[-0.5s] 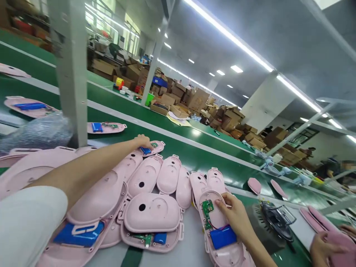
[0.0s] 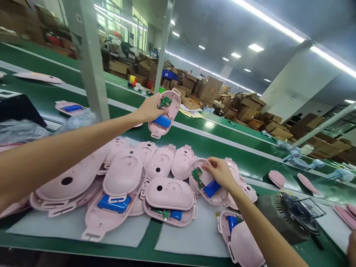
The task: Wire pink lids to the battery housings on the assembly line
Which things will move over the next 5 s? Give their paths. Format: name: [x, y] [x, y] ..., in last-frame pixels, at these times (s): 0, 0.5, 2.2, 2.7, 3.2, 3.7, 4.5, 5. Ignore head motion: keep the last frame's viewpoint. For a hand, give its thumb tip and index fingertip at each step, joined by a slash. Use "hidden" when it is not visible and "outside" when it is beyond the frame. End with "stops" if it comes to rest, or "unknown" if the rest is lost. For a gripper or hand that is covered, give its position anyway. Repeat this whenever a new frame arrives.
pink housing with blue battery and circuit board: [208, 183] [181, 172] hidden hidden [185, 174] stops
pink housing with blue battery and circuit board: [165, 113] [168, 256] hidden hidden [206, 237] [203, 257] stops
pink oval lid with wires: hidden hidden outside outside outside [217, 260] [219, 250] [224, 251]
left hand: [168, 114]/[165, 103] [179, 240]/[182, 215] unknown
right hand: [202, 165]/[201, 166] [190, 160]/[189, 151] outside outside outside [234, 240]/[239, 219] [240, 238]/[248, 221] [246, 236]/[256, 220]

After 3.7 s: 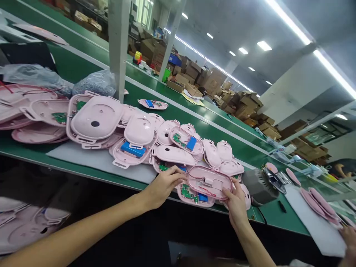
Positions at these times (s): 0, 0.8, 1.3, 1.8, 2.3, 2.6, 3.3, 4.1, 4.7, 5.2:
pink oval lid with wires: [210, 182] [213, 176] [216, 177] [219, 182] [207, 178] [202, 177] [204, 170] [202, 171] [185, 176] [193, 173]
left hand: [181, 180]/[189, 180] [192, 173]/[192, 176] [194, 178]/[195, 181] [191, 173]/[192, 174] [193, 174]/[194, 171] [193, 173]/[188, 161] [192, 167]/[188, 163] [190, 171]/[192, 163] [186, 174]/[192, 163] unknown
right hand: [221, 187]/[226, 176] [226, 182]/[234, 175] [231, 182]/[239, 176] [232, 183]/[238, 175] [222, 183]/[229, 175] [212, 175]/[216, 165] [278, 176]/[271, 181] [254, 179]/[253, 180] [192, 169]/[197, 169] [243, 164]/[240, 166]

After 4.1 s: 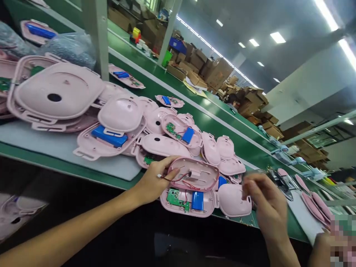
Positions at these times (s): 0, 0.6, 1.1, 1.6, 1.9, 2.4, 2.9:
pink oval lid with wires: [193, 174] [189, 175] [185, 173] [180, 171] [191, 167] [195, 163] [196, 165]
right hand: [260, 185]/[258, 186] [183, 168]/[189, 168] [247, 166]/[242, 168] [272, 178]/[269, 178] [264, 180]/[262, 179] [185, 179]/[184, 184] [179, 173]/[185, 180]

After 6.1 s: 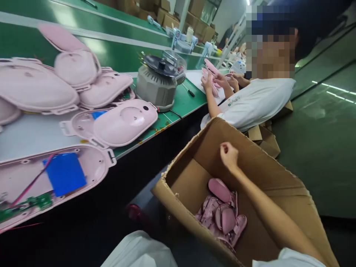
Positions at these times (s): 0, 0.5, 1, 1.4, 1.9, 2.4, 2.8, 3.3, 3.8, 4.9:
pink housing with blue battery and circuit board: hidden hidden [12, 200] outside stops
pink oval lid with wires: [220, 190] [218, 189] [181, 162] hidden hidden hidden hidden hidden hidden hidden
right hand: [223, 146]/[221, 146] [217, 182]/[219, 181] [210, 142]/[206, 134] outside outside outside outside outside [140, 79]/[137, 89] outside

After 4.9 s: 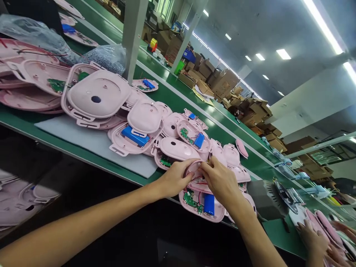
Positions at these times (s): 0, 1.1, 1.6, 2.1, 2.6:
pink oval lid with wires: [199, 174] [201, 175] [204, 172] [205, 167] [204, 170]
left hand: [195, 174]/[204, 161] [206, 171]/[202, 170] [203, 167]/[203, 167] [198, 163]/[201, 162] [194, 178]/[203, 162]
right hand: [202, 169]/[203, 170] [276, 175]/[268, 173] [263, 171]/[260, 172] [199, 178]/[198, 185] [202, 175]/[213, 178]

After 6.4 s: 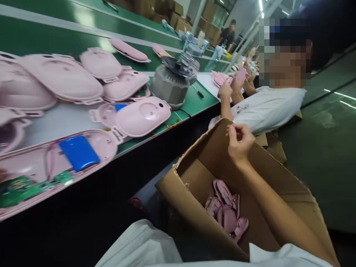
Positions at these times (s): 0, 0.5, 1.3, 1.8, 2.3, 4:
pink oval lid with wires: [222, 191] [222, 190] outside outside outside hidden
right hand: [225, 133]/[221, 131] [220, 180]/[223, 183] outside/[49, 107] outside/[34, 96] outside/[11, 99] [110, 106]/[114, 106]

